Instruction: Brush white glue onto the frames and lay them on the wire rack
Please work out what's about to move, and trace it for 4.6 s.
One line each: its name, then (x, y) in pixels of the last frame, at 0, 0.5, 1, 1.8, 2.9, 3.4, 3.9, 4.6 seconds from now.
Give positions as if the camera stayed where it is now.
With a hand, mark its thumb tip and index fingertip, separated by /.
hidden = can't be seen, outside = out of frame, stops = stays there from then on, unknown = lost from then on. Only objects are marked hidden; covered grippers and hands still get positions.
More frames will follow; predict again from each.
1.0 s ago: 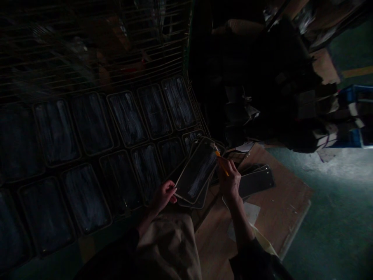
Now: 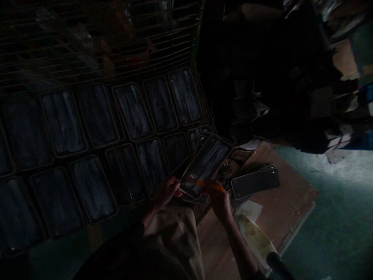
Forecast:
orange-handled glue brush: (207, 184) (219, 158) (212, 174) (229, 173) hidden hidden (259, 251) (256, 236)
black rectangular frame panel: (205, 166) (204, 167) (204, 166) (205, 166) (161, 132) (130, 109) stops
left hand: (181, 182)/(180, 183) (182, 182)/(180, 183) (183, 182)/(180, 183) (185, 183)/(180, 183) (135, 148)/(141, 144) (124, 132)/(119, 132) unknown
right hand: (207, 187)/(202, 186) (222, 160)/(218, 156) (213, 179)/(211, 174) (230, 180)/(230, 174) unknown

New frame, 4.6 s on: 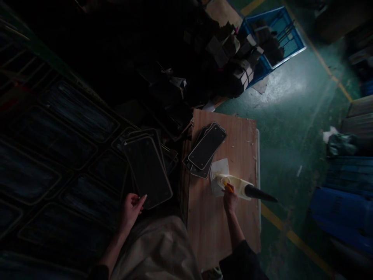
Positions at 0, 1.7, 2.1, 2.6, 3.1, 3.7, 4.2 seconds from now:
orange-handled glue brush: (228, 186) hidden (172, 165) (146, 147) (153, 195) (142, 155) (141, 198)
left hand: (148, 195)/(139, 198) (147, 199)/(141, 204) (146, 202)/(142, 208) (141, 202)/(140, 205) stops

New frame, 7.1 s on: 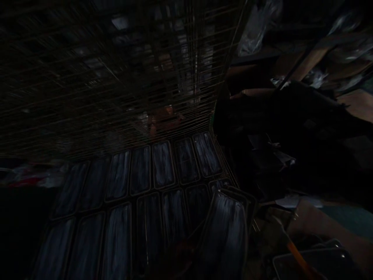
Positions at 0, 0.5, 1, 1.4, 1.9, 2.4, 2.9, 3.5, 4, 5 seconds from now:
orange-handled glue brush: hidden hidden hidden (256, 234) (246, 250) outside (242, 210) (234, 246) (222, 240) outside
black rectangular frame panel: (224, 235) (182, 160) stops
left hand: (193, 260)/(195, 249) (175, 181)/(173, 174) (180, 180)/(176, 176) (208, 267)/(202, 270) (213, 269)/(208, 276) (213, 269)/(207, 276) (212, 268)/(206, 273) (211, 269)/(206, 274) (211, 267)/(206, 273) (210, 269)/(206, 278)

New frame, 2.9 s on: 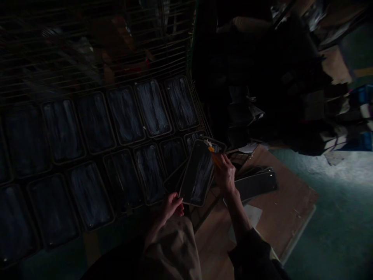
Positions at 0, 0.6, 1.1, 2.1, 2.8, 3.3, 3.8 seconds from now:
orange-handled glue brush: (213, 153) (203, 180) (194, 177) (205, 202) (208, 188) (207, 160) (212, 163)
right hand: (217, 164)/(210, 156) (208, 189)/(201, 184) (199, 187)/(190, 183) (208, 204)/(206, 202) (210, 191)/(208, 188) (206, 161)/(206, 159) (214, 174)/(212, 170)

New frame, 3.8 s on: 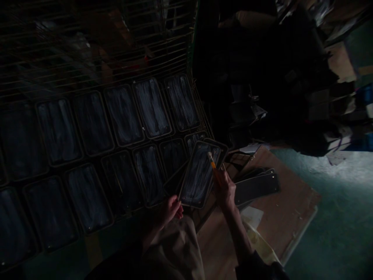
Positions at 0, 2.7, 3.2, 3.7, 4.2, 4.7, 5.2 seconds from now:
orange-handled glue brush: (214, 166) (265, 274) (258, 249) (256, 251) (264, 262) (261, 271) (244, 191)
black rectangular frame panel: (200, 174) (123, 186) stops
left hand: (184, 200)/(179, 203) (138, 223)/(129, 226) (187, 212)/(180, 207) (194, 208)/(185, 202) (193, 199)/(186, 194) (191, 193)/(184, 190) (190, 192)/(182, 192)
right hand: (216, 178)/(213, 173) (268, 278)/(263, 269) (259, 248)/(255, 244) (256, 254)/(252, 248) (268, 266)/(263, 259) (269, 279)/(262, 277) (246, 204)/(244, 195)

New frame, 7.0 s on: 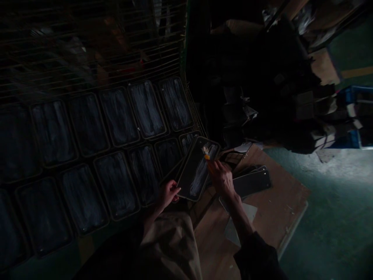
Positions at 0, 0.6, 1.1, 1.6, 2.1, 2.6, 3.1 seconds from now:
orange-handled glue brush: (208, 158) (206, 151) (187, 199) (203, 200) (217, 151) (221, 163) (254, 169)
left hand: (182, 188)/(177, 188) (180, 188)/(177, 188) (179, 187)/(178, 187) (180, 189)/(178, 187) (180, 190)/(179, 183) (180, 193)/(180, 180) (179, 187)/(179, 171)
right hand: (212, 169)/(206, 162) (210, 161)/(204, 154) (193, 210)/(186, 206) (208, 206)/(204, 200) (219, 163)/(214, 154) (226, 173)/(219, 167) (252, 185)/(253, 175)

